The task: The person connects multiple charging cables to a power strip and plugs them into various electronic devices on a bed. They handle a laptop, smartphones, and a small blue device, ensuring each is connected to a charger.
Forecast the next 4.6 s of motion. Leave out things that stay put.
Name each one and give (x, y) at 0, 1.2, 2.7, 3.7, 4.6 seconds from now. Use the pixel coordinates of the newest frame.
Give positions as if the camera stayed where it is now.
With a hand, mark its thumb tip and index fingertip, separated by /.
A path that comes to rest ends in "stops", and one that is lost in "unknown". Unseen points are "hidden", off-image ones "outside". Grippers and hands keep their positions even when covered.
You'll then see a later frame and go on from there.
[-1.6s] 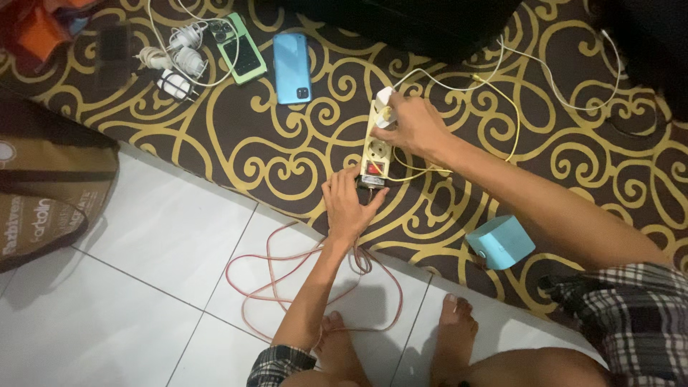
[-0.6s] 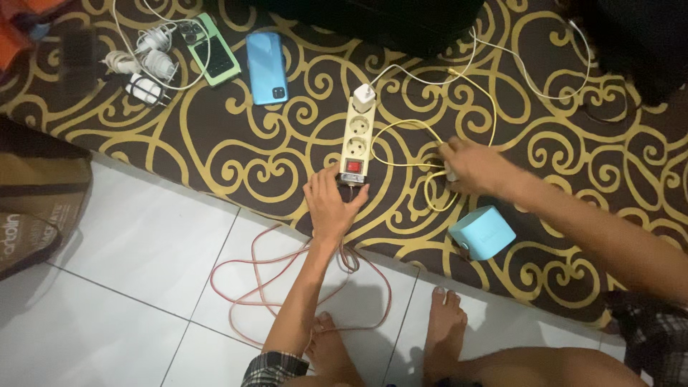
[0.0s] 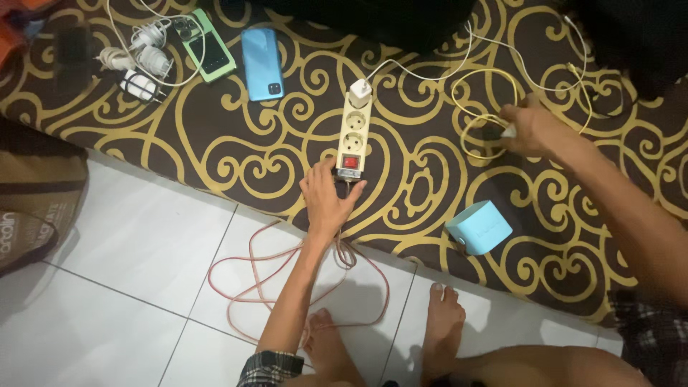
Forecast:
white charger with yellow cable: (510, 131) (362, 111) (360, 109) (360, 116) (354, 118)
left hand: (367, 184)/(335, 156) (373, 172)/(340, 147) (371, 168)/(342, 144) (364, 132)/(346, 125) (356, 133)/(341, 116)
right hand: (500, 147)/(499, 116) (356, 126)/(363, 97) (361, 125)/(360, 90) (382, 105)/(379, 114) (377, 111)/(379, 115)

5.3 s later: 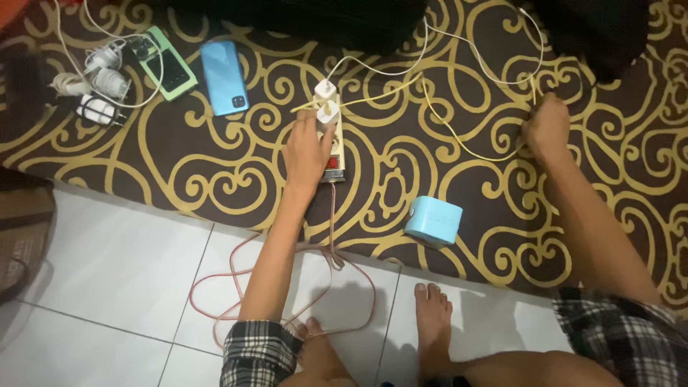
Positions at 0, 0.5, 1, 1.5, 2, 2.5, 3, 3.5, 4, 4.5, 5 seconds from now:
white charger with yellow cable: (328, 113) (308, 110) (323, 110) (314, 112) (317, 110) (320, 105) (324, 101) (330, 98) (329, 102) (329, 118) (407, 89)
small blue speaker: (433, 221) (426, 218) (350, 182) (331, 188) (345, 189) (345, 183) (351, 179) (371, 182) (385, 182) (360, 171) (360, 171)
left hand: (334, 131)/(314, 112) (431, 239)/(424, 189) (359, 194)/(332, 166) (359, 203)/(307, 174) (364, 211)/(322, 162) (373, 205)/(320, 160) (377, 202)/(323, 154) (384, 204)/(347, 155) (392, 194)/(364, 167) (355, 165)/(314, 133) (340, 161)/(305, 137)
right hand: (531, 119)/(539, 110) (468, 114)/(470, 107) (404, 175)/(398, 170) (379, 193)/(375, 188) (377, 182)/(382, 182) (367, 197)/(374, 198) (371, 191)/(378, 200) (422, 133)/(425, 133) (434, 195)/(421, 148) (325, 136)/(345, 107) (406, 101)/(435, 88)

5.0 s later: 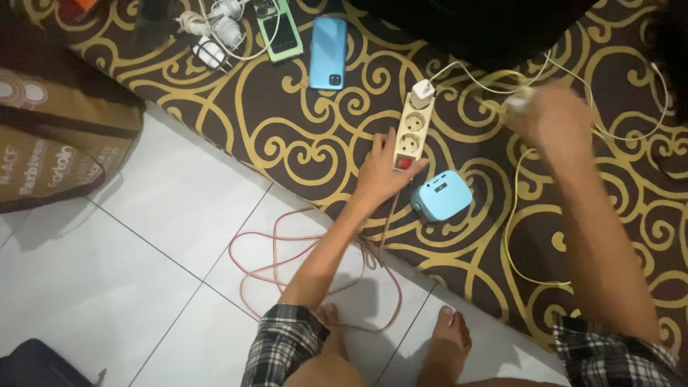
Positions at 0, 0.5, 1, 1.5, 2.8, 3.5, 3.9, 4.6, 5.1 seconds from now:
white charger with yellow cable: (518, 104) (585, 51) stops
white charger with cream cable: (193, 23) (193, 23) (193, 23) (193, 23) outside outside (345, 20) (370, 129) (376, 142)
left hand: (418, 161)/(388, 129) (283, 41)/outside (272, 34)/(248, 3) (245, 33)/(208, 23) (230, 19)/outside (252, 19)/outside (354, 111)/(335, 65) (391, 158)/(380, 122) (389, 160)/(379, 138)
right hand: (502, 117)/(538, 111) (476, 133)/(486, 133) (477, 124)/(486, 128) (479, 128)/(486, 131) (474, 129)/(480, 134) (473, 121)/(480, 124) (455, 99)/(458, 91) (399, 135)/(394, 128) (410, 145)/(413, 149)

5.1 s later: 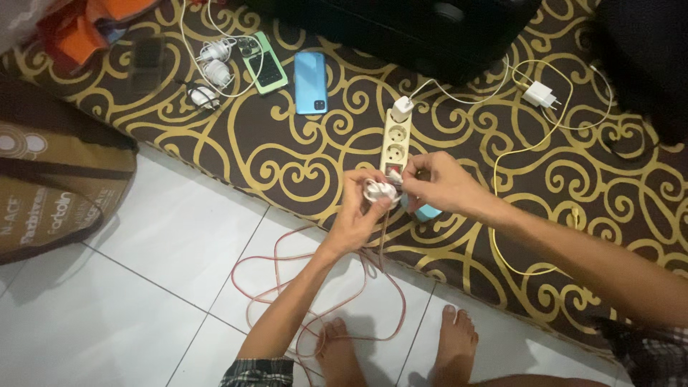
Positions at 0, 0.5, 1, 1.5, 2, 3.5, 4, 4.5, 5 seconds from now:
white charger with cream cable: (380, 191) (397, 212) (370, 177) (358, 174) (367, 179) (359, 179) (342, 167) (357, 162) (294, 156)
left hand: (387, 201)/(375, 182) (394, 225)/(393, 187) (372, 190)/(367, 161) (354, 186)/(352, 160) (370, 198)/(348, 181) (351, 195)/(335, 171) (336, 182)/(320, 163) (351, 182)/(339, 145) (301, 159)/(298, 140)
right hand: (404, 186)/(408, 189) (438, 150)/(435, 138) (407, 190)/(394, 184) (412, 180)/(411, 151) (421, 159)/(409, 197) (432, 184)/(431, 154) (437, 168)/(426, 184) (364, 218)/(354, 200) (395, 201)/(388, 209)

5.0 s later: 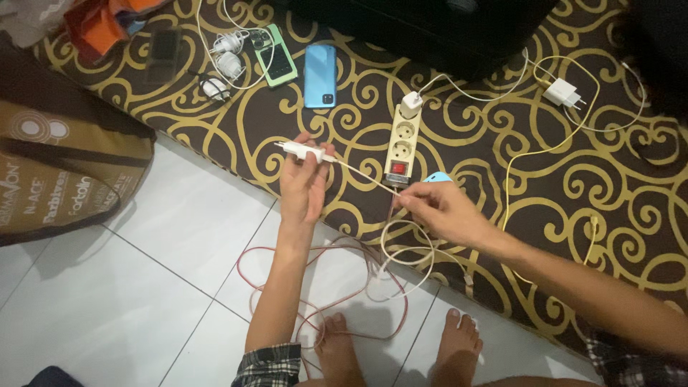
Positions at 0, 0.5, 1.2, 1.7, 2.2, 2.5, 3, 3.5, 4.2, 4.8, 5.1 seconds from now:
white charger with cream cable: (302, 152) (208, 142) (148, 120) (389, 149) (394, 151) (400, 153) (397, 152) (405, 156) (411, 149) stops
left hand: (309, 155)/(306, 136) (213, 142)/(206, 126) (172, 113)/(146, 109) (403, 148)/(386, 138) (400, 162)/(398, 138) (400, 162)/(397, 142) (395, 162)/(384, 151) (421, 169)/(410, 133) (401, 142)/(407, 134) (338, 122)/(352, 93) (324, 107)/(337, 116)
right hand: (404, 198)/(397, 206) (572, 148)/(566, 160) (649, 123)/(646, 123) (418, 170)/(422, 131) (501, 109)/(489, 115) (479, 104)/(463, 108) (453, 111)/(435, 116) (451, 121)/(437, 118) (617, 46)/(578, 45) (376, 132)/(385, 129) (367, 154)/(356, 148)

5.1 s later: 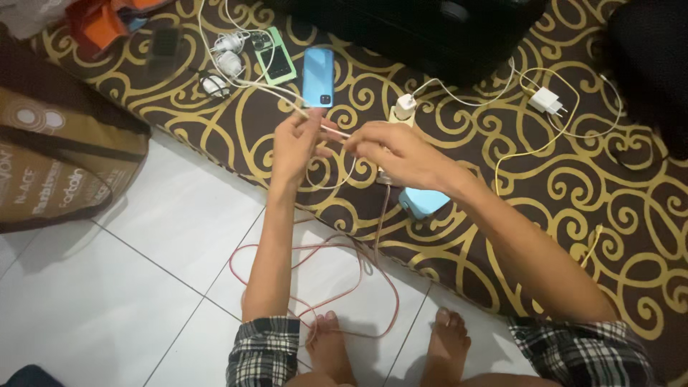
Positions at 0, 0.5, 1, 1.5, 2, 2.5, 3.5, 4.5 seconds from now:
green-cased smartphone: (273, 56) (275, 51) (284, 110) (277, 140) (258, 141) (268, 144) (282, 141) (360, 78)
left hand: (316, 109)/(329, 119) (295, 101)/(286, 78) (298, 147)/(289, 138) (288, 140)/(266, 131) (268, 145)/(263, 109) (283, 148)/(276, 114) (314, 144)/(259, 130) (365, 126)/(365, 94)
right hand: (359, 153)/(348, 148) (355, 184)/(340, 180) (360, 178)/(343, 172) (343, 191)/(339, 187) (327, 203)/(338, 219) (328, 194)/(348, 211) (338, 204)/(341, 176) (346, 214)/(346, 199)

